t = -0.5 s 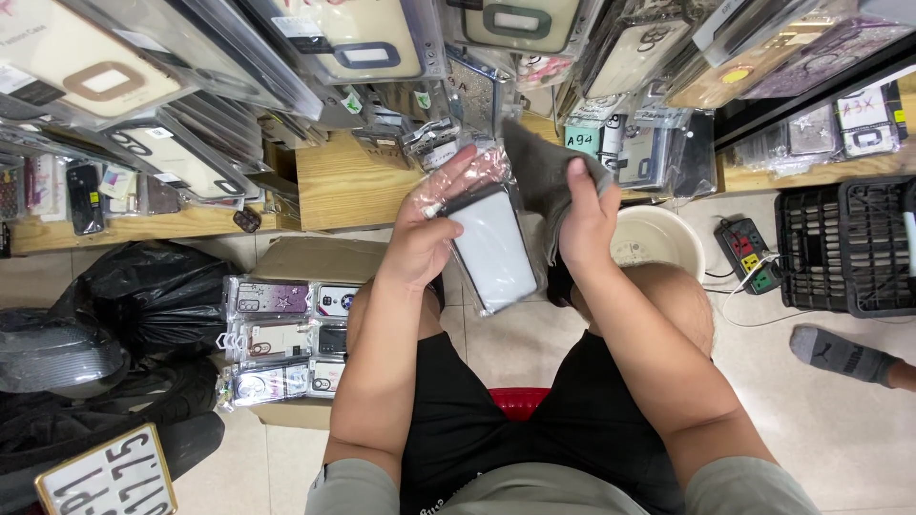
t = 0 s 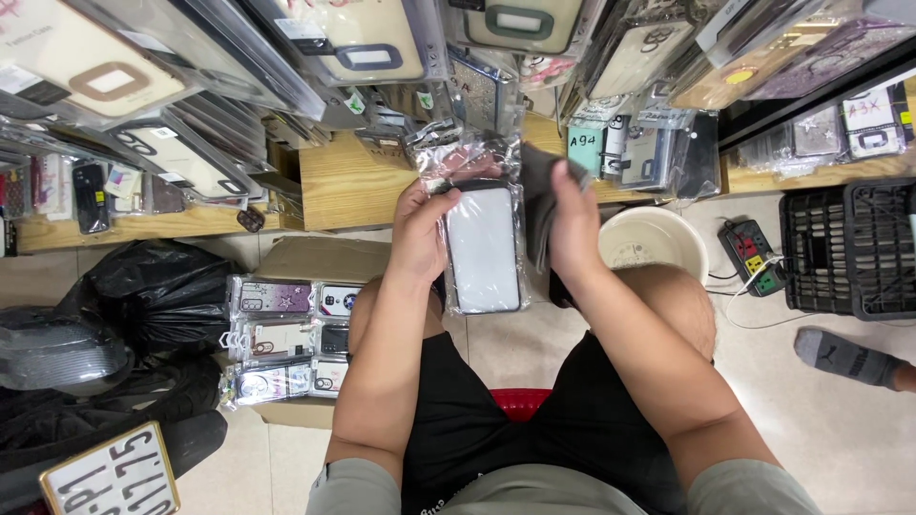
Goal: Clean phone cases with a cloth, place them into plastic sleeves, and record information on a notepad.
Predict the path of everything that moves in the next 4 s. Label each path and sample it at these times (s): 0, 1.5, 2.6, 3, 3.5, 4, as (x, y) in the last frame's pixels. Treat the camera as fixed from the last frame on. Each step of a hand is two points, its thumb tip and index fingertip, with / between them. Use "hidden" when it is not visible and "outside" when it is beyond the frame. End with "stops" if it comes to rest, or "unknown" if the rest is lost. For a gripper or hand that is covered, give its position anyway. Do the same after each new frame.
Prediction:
dark phone case in clear plastic sleeve: (482, 240) (482, 201) (508, 240) (473, 190) (481, 166) (527, 217)
gray cloth: (544, 197) (533, 194) (520, 161) (561, 173) (477, 218) (556, 170)
left hand: (468, 185)/(470, 155) (478, 204)/(468, 151) (521, 241)/(507, 164) (460, 203)/(447, 124) (439, 191)/(459, 182) (522, 256)/(522, 171)
right hand: (554, 163)/(545, 151) (517, 182)/(520, 182) (513, 197)/(503, 143) (582, 194)/(579, 168) (456, 273)/(441, 219) (567, 155)/(552, 110)

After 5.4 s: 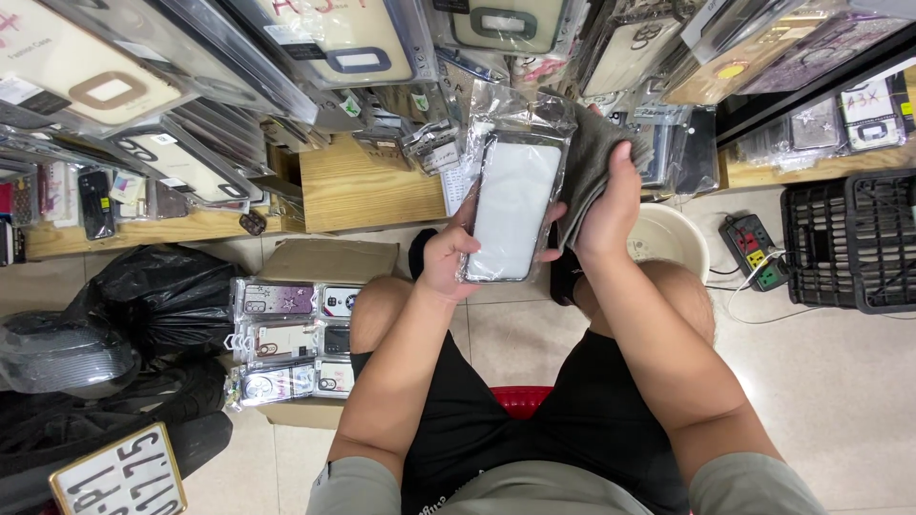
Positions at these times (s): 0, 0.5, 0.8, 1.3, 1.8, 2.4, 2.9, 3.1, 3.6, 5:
dark phone case in clear plastic sleeve: (512, 205) (485, 190) (480, 177) (461, 144) (408, 174) (421, 176) (425, 172) (442, 182) (411, 173) (388, 171)
gray cloth: (587, 169) (550, 170) (551, 168) (480, 182) (512, 215) (507, 218) (591, 154) (555, 119) (538, 133) (538, 118)
pen: (511, 169) (511, 169) (511, 169) (511, 169) (511, 169) (511, 169) (511, 169) (511, 169) (511, 169) (499, 223)
left hand: (478, 249)/(498, 163) (480, 194)/(470, 170) (466, 183)/(466, 171) (422, 184)/(461, 157) (424, 186)/(408, 163) (447, 178)/(435, 158) (436, 189)/(421, 166) (453, 200)/(438, 175) (419, 196)/(400, 170) (388, 176)/(379, 161)
right hand: (617, 116)/(593, 114) (597, 134)/(573, 134) (599, 181)/(569, 126) (464, 239)/(446, 196) (532, 178)/(520, 191) (517, 196)/(500, 208) (618, 125)/(604, 141) (557, 109)/(577, 98) (509, 187)/(537, 143) (484, 205)/(499, 206)

